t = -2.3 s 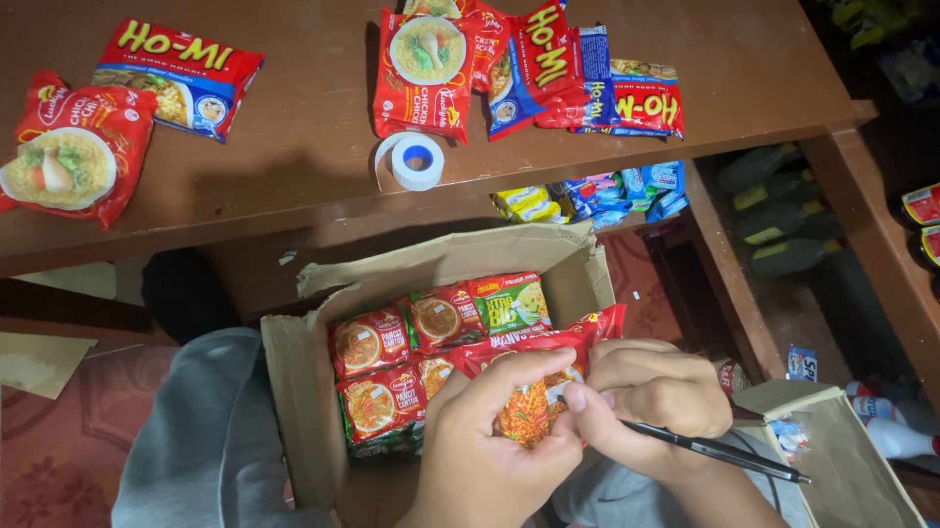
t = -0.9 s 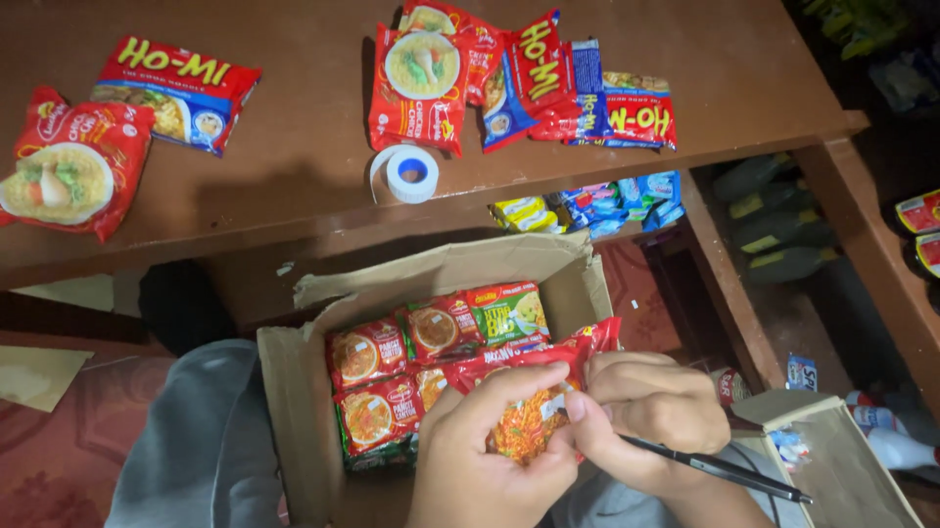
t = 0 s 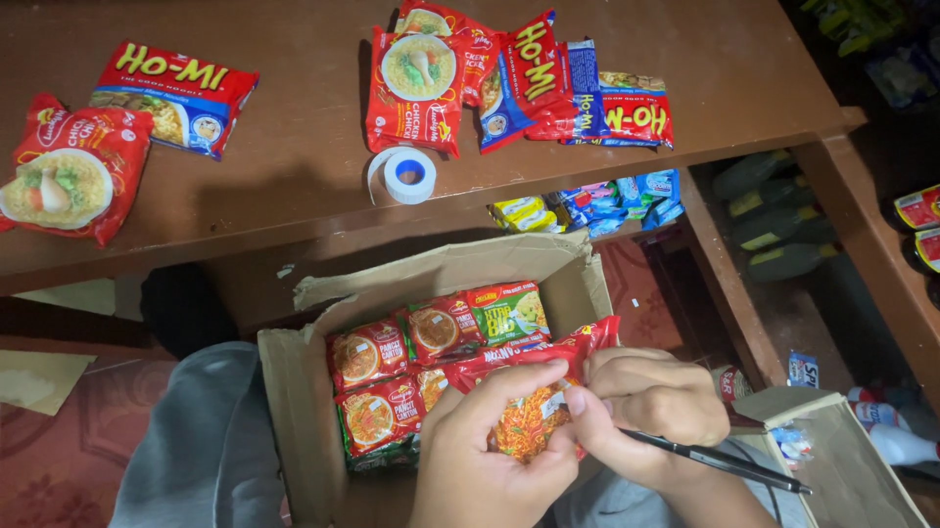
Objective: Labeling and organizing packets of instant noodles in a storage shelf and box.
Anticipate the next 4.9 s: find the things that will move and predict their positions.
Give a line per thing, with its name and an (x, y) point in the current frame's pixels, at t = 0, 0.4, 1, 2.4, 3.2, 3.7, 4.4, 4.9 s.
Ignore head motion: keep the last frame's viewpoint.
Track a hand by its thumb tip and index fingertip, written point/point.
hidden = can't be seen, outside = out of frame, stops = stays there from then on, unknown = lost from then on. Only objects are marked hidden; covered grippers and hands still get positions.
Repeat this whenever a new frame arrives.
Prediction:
red Pancit Canton noodle packet: (535, 389) (532, 378) (508, 327) (451, 374) (473, 483) stops
black pen: (695, 455) (697, 372) (630, 306) (517, 357) (510, 235) (450, 186) (538, 241) (582, 346)
white tape roll with blue core: (407, 176) (407, 176) (407, 176) (407, 176) (407, 176) (427, 168) (461, 239) (553, 363)
left hand: (565, 429)/(552, 366) (563, 419)/(553, 353) (488, 337)/(412, 264) (416, 391)/(414, 381) (415, 215)/(402, 193) (403, 201)/(372, 166) (453, 288)/(455, 265) (534, 396)/(546, 382)
right hand: (566, 393)/(606, 410) (715, 332)/(701, 353) (581, 289)/(549, 272) (501, 363)/(494, 365) (479, 237)/(482, 226) (432, 210)/(442, 175) (490, 257)/(481, 243) (562, 350)/(527, 340)

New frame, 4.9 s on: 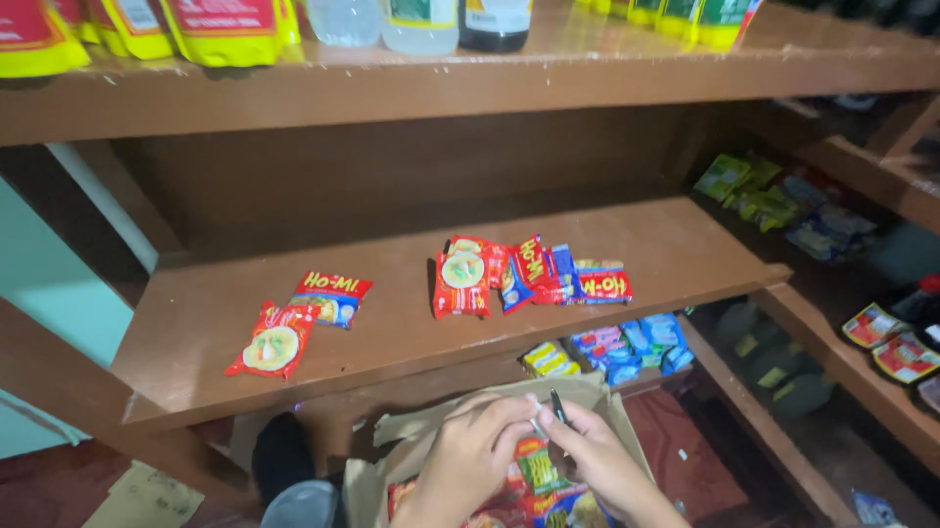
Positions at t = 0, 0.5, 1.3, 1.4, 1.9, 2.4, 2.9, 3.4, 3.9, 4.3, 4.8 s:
white tape roll with blue core: (535, 412) (527, 440) (535, 439) (529, 439) (528, 422) (529, 411) (529, 408) (527, 407) (527, 405) (527, 405) (531, 396)
left hand: (523, 427)/(523, 408) (525, 453)/(521, 402) (526, 448)/(520, 418) (528, 449)/(521, 419) (522, 438)/(513, 396) (508, 411)/(508, 404) (505, 406)/(502, 397) (503, 407)/(494, 390) (499, 404)/(485, 380) (495, 407)/(505, 393) (493, 397)/(493, 390)
right hand: (545, 411)/(526, 415) (547, 434)/(531, 448) (549, 435)/(529, 424) (539, 434)/(526, 427) (534, 427)/(526, 420) (521, 428)/(526, 403) (516, 426)/(529, 399) (516, 430)/(528, 401) (520, 427)/(528, 396) (521, 424)/(526, 401) (528, 410)/(526, 392)

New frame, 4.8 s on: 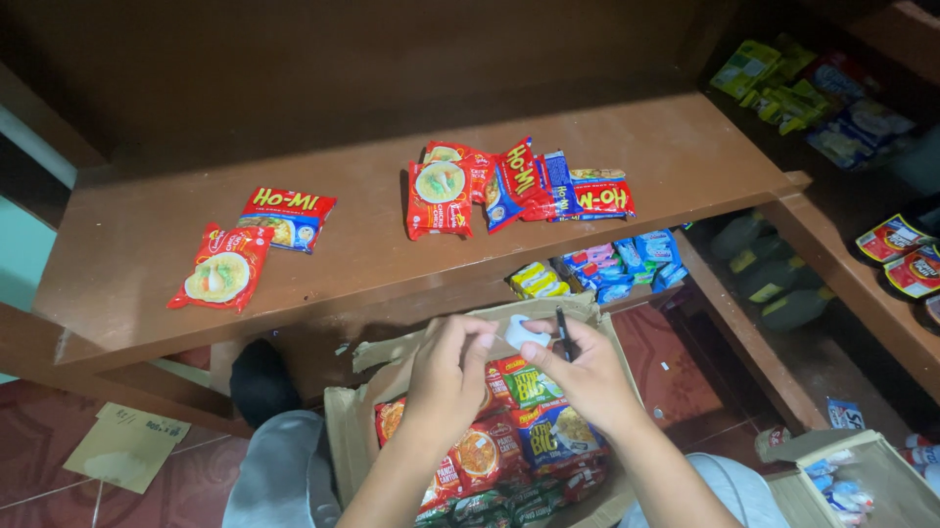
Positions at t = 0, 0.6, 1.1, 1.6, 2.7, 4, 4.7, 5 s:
black pen: (564, 336) (480, 272) (438, 265) (346, 260) (415, 277) (564, 366) stops
white tape roll with blue core: (529, 333) (447, 268) (411, 249) (421, 253) stops
red Lucky Me chicken noodle packet: (222, 268) (222, 268) (222, 268) (222, 268) (316, 293) (506, 356) (499, 365) (499, 365)
small piece of white tape: hidden (427, 291) (366, 274) (314, 279) (380, 297) (519, 373) (518, 382) (519, 382)
left hand: (487, 339)/(486, 331) (422, 295)/(422, 291) (354, 279)/(354, 273) (299, 299)/(272, 271) (294, 303)/(249, 264) (531, 397)/(517, 354) (526, 399)/(513, 342) (526, 399)/(509, 339)
right hand: (525, 351)/(523, 330) (443, 287)/(461, 257) (401, 268)/(415, 239) (323, 279)/(332, 281) (401, 314)/(390, 296) (533, 376)/(535, 373) (527, 386)/(536, 329) (526, 385)/(537, 315)

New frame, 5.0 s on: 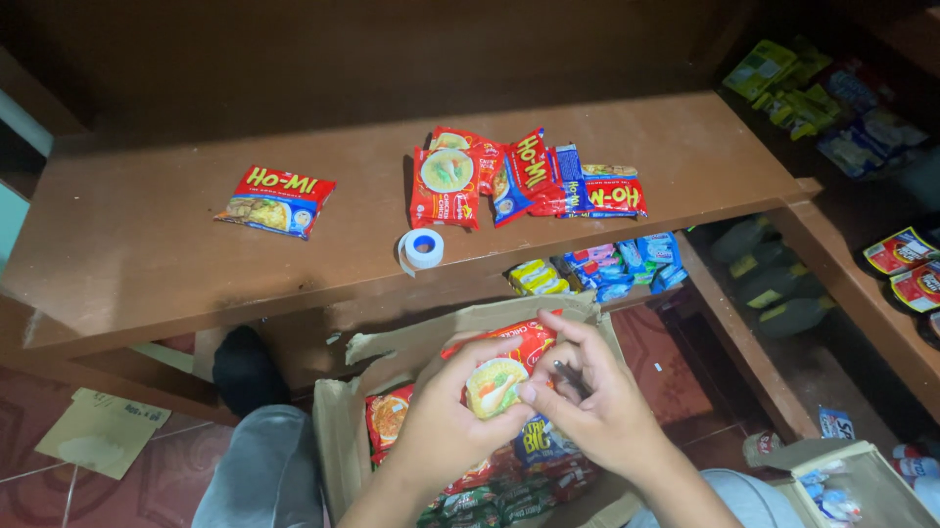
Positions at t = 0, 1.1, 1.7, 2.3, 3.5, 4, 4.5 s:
black pen: (571, 380) (580, 377) (577, 375) (577, 374) (600, 329) (644, 343) (652, 340)
right hand: (528, 392)/(543, 318) (523, 391)/(531, 327) (523, 384)/(528, 326) (520, 391)/(526, 329) (594, 324)/(580, 354) (670, 312)/(648, 374) (685, 307)/(653, 377)

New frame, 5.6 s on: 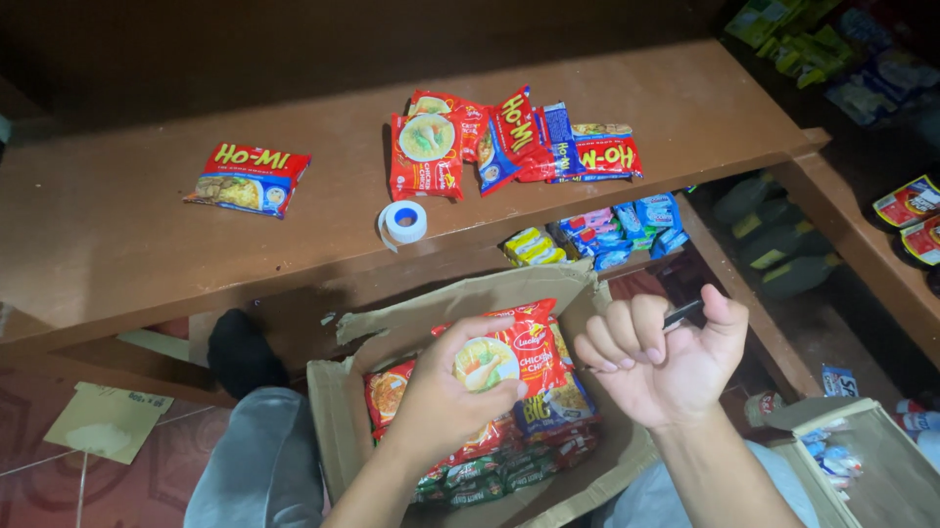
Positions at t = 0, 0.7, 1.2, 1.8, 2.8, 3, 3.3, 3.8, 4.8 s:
black pen: (677, 315) (624, 398) (628, 466) (620, 454) (619, 441) (618, 441) (621, 428) stops
red Lucky Me chicken noodle packet: (499, 355) (501, 369) (494, 386) (494, 385) (489, 383) (488, 382) stops
small piece of white tape: (508, 371) (513, 391) (509, 410) (515, 412) (509, 405) (508, 403) (511, 401) stops
left hand: (520, 389)/(512, 331) (529, 407)/(517, 339) (528, 436)/(518, 357) (530, 433)/(514, 360) (527, 425)/(510, 359) (526, 424)/(510, 356) (529, 421)/(510, 354) (527, 417)/(507, 351) (527, 417)/(512, 345)
right hand: (724, 284)/(670, 356) (533, 398)/(560, 380) (528, 411)/(558, 428) (526, 415)/(561, 419) (516, 405)/(556, 412) (515, 404)/(553, 408) (522, 397)/(561, 403) (521, 393)/(559, 395) (516, 389)/(556, 396)

